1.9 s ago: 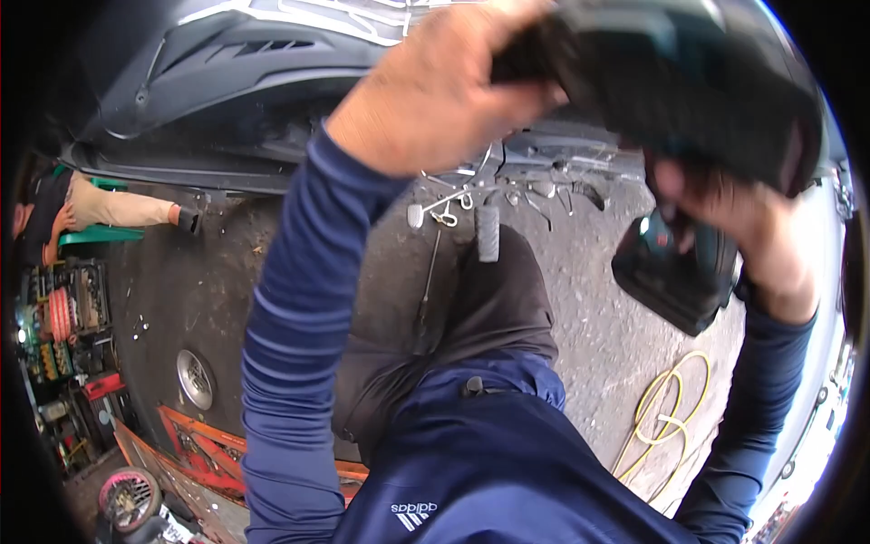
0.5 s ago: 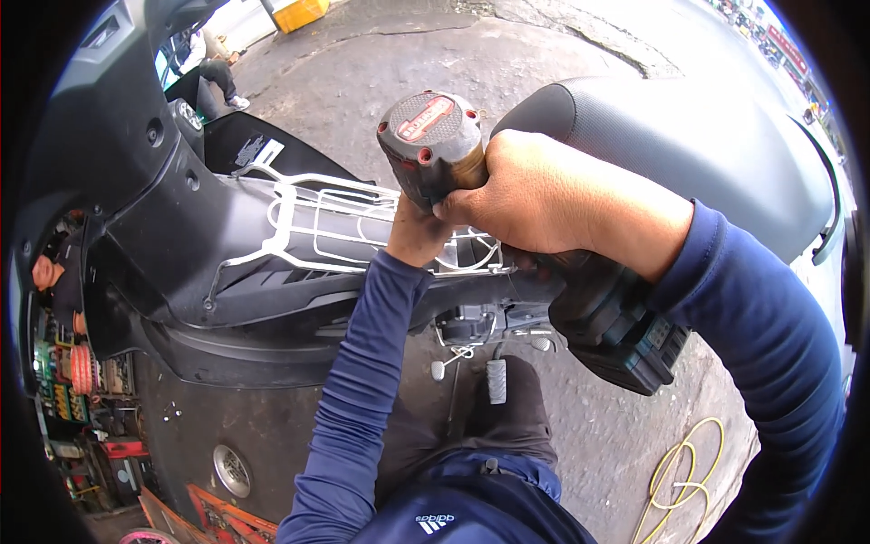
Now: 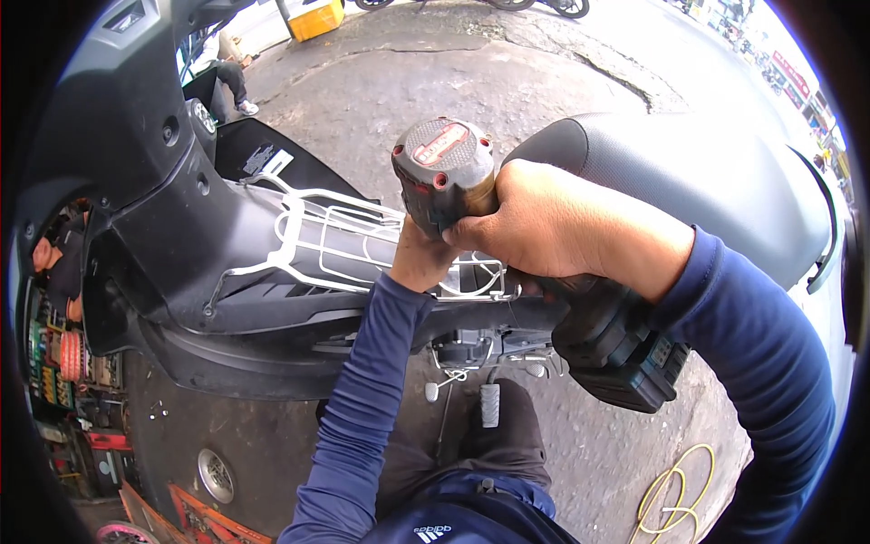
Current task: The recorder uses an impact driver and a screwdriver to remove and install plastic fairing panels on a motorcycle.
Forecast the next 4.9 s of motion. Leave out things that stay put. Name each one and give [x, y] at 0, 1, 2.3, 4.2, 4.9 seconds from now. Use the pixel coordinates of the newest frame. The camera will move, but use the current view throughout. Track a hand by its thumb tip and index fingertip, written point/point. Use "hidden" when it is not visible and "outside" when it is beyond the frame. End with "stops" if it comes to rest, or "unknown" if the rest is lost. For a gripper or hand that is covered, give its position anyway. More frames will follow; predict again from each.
teal cordless impact driver: [523, 252] [520, 246] [548, 279] hidden hidden
white wire luggage rack: [347, 245] [347, 245] [339, 233] [325, 533] outside
left hand: [483, 237]/[471, 193] [437, 184]/[443, 131] [442, 294]/[430, 247] [411, 499]/[390, 487] [373, 543]/[366, 537]
right hand: [466, 231]/[499, 241] [467, 230]/[487, 242] [478, 262]/[503, 254] [422, 481]/[407, 459] [531, 424]/[528, 413]

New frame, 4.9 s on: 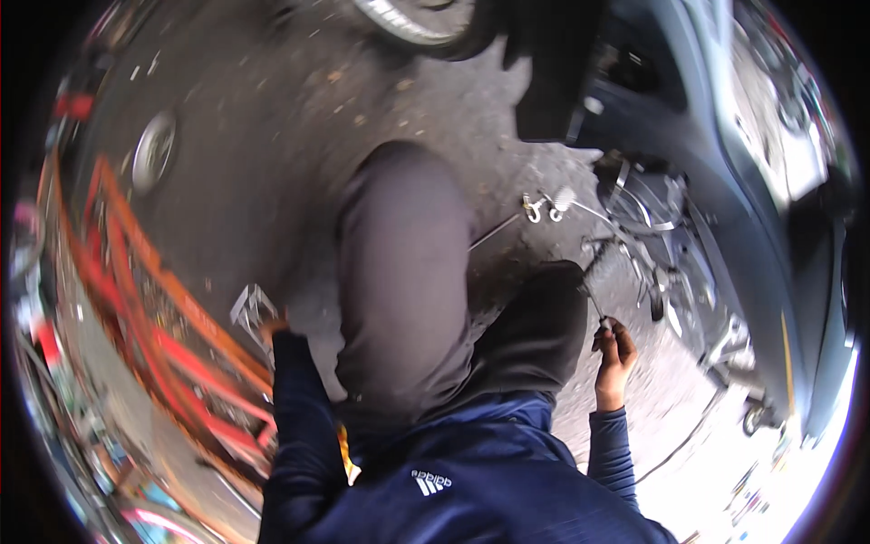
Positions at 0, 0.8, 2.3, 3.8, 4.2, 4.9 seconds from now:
teal cordless impact driver: hidden [551, 397] [593, 426] [773, 88] [773, 87] [791, 104]
white wire luggage rack: [253, 310] [404, 404] hidden hidden hidden hidden
long screwdriver bit with socket: [598, 310] [567, 371] [517, 294] hidden hidden hidden
left hand: [281, 319]/[278, 306] [614, 340]/[620, 330] [522, 314]/[508, 317] unknown
right hand: [610, 329]/[608, 316] [580, 373]/[599, 369] [585, 426]/[594, 413] [788, 73]/[768, 49] [790, 75]/[768, 53] unknown

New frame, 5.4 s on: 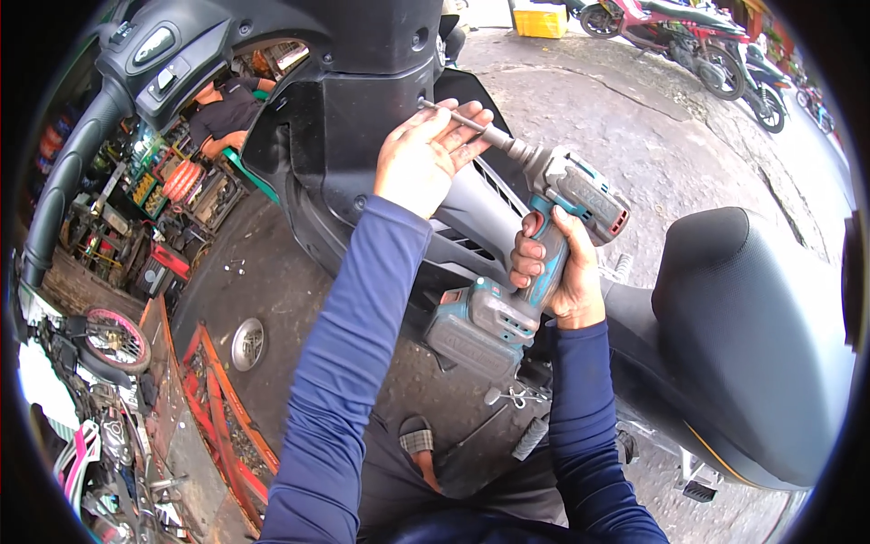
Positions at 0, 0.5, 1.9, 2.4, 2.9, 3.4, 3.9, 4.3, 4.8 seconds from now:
teal cordless impact driver: [541, 258] [531, 289] [457, 338] [383, 266] [376, 275] [373, 273] [388, 266] [406, 265] [483, 402]
long screwdriver bit with socket: [473, 125] [478, 140] [388, 171] [326, 122] [326, 126] [330, 125] [335, 134] [372, 151] [397, 308]
left hand: [442, 108]/[459, 104] [428, 92]/[442, 93] [304, 146]/[259, 95] [313, 121]/[278, 88] [313, 121]/[280, 108] [293, 114]/[277, 90] [322, 143]/[322, 122] [307, 87]/[314, 90] [316, 115]/[322, 127]
right hand: [562, 208]/[536, 231] [560, 242]/[519, 249] [477, 315]/[437, 308] [398, 212]/[367, 229] [393, 221]/[362, 238] [393, 216]/[361, 234] [406, 218]/[373, 235] [421, 223]/[379, 234] [545, 372]/[489, 371]

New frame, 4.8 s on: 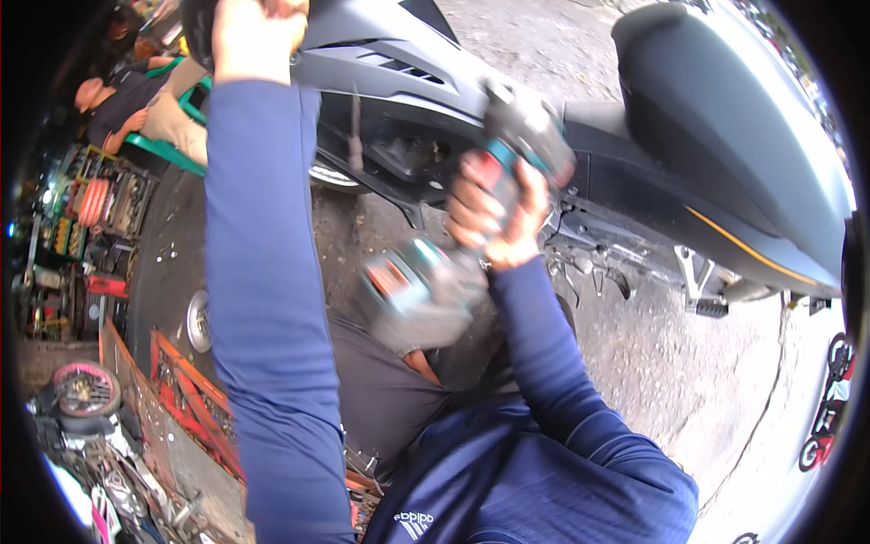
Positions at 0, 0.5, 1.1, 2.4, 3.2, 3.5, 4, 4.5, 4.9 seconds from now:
teal cordless impact driver: [483, 218] [615, 435] [571, 426] hidden hidden hidden hidden hidden hidden
left hand: outside [489, 325]/[492, 323] [494, 254]/[492, 248] unknown
right hand: [539, 165]/[479, 175] [657, 444]/[632, 431] [594, 450]/[577, 430] unknown

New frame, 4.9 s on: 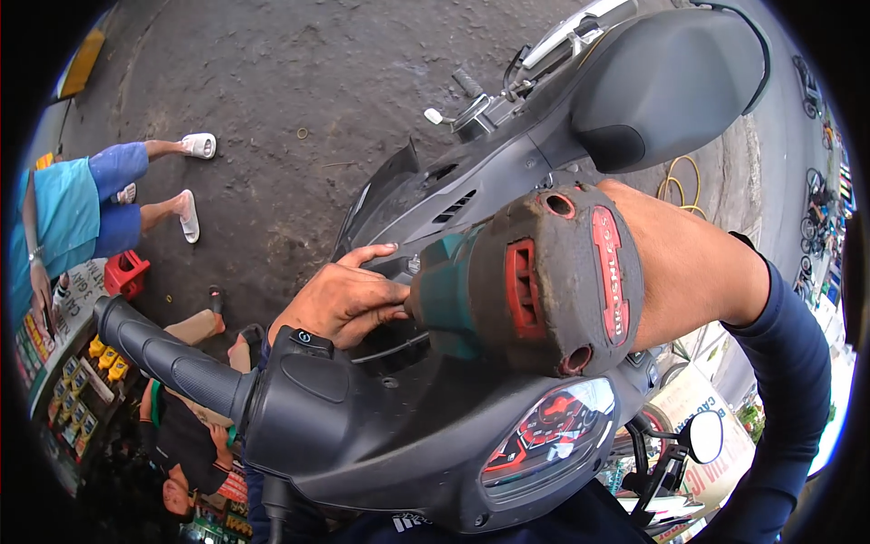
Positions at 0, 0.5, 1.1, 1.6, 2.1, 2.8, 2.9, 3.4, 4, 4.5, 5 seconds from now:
teal cordless impact driver: [530, 286] [524, 300] [527, 293] [526, 293] [527, 288] [526, 259] [530, 263] [513, 257] [530, 231] [531, 220] [581, 176]
long screwdriver bit with socket: hidden hidden hidden hidden hidden [393, 313] [397, 313] [386, 313] [393, 306] [402, 299] [431, 275]
left hand: [406, 318]/[420, 299] [404, 320]/[416, 303] [402, 315]/[416, 300] [408, 320]/[417, 304] [404, 317]/[413, 301] [391, 345]/[376, 305] [395, 342]/[377, 304] [401, 338]/[379, 301] [372, 316]/[375, 288] [390, 328]/[376, 305] [388, 319]/[379, 302]
right hand: [593, 339]/[571, 300] [577, 341]/[556, 310] [588, 350]/[573, 316] [580, 356]/[548, 315] [577, 344]/[543, 301] [573, 331]/[533, 287] [577, 332]/[537, 286] [567, 342]/[524, 287] [553, 317]/[508, 268] [558, 291]/[515, 256] [578, 216]/[555, 207]

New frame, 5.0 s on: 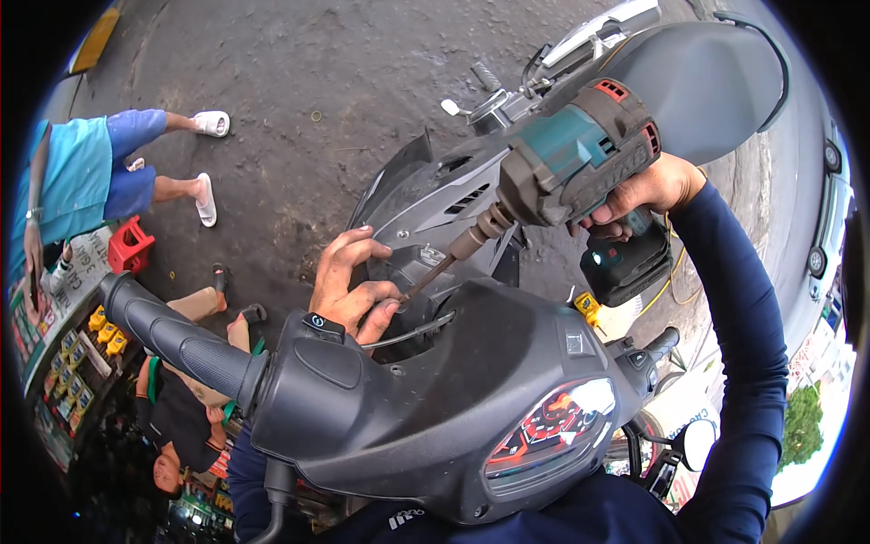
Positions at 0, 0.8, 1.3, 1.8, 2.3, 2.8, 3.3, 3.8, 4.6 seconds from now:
teal cordless impact driver: [598, 177] [811, 243] [808, 433] [647, 504] [548, 473] [408, 510] [368, 511] [385, 518] [360, 516]
long screwdriver bit with socket: [442, 265] hidden [790, 446] [712, 512] [625, 458] [493, 521] [437, 530] [461, 528] [436, 529]
left hand: [394, 308]/[386, 290] [390, 289]/[376, 277] [338, 288]/[357, 278] [305, 293]/[328, 289] [376, 184]/[419, 192] [436, 150]/[451, 179] [439, 127]/[453, 143] [473, 212]/[478, 209] [311, 117]/[327, 98]

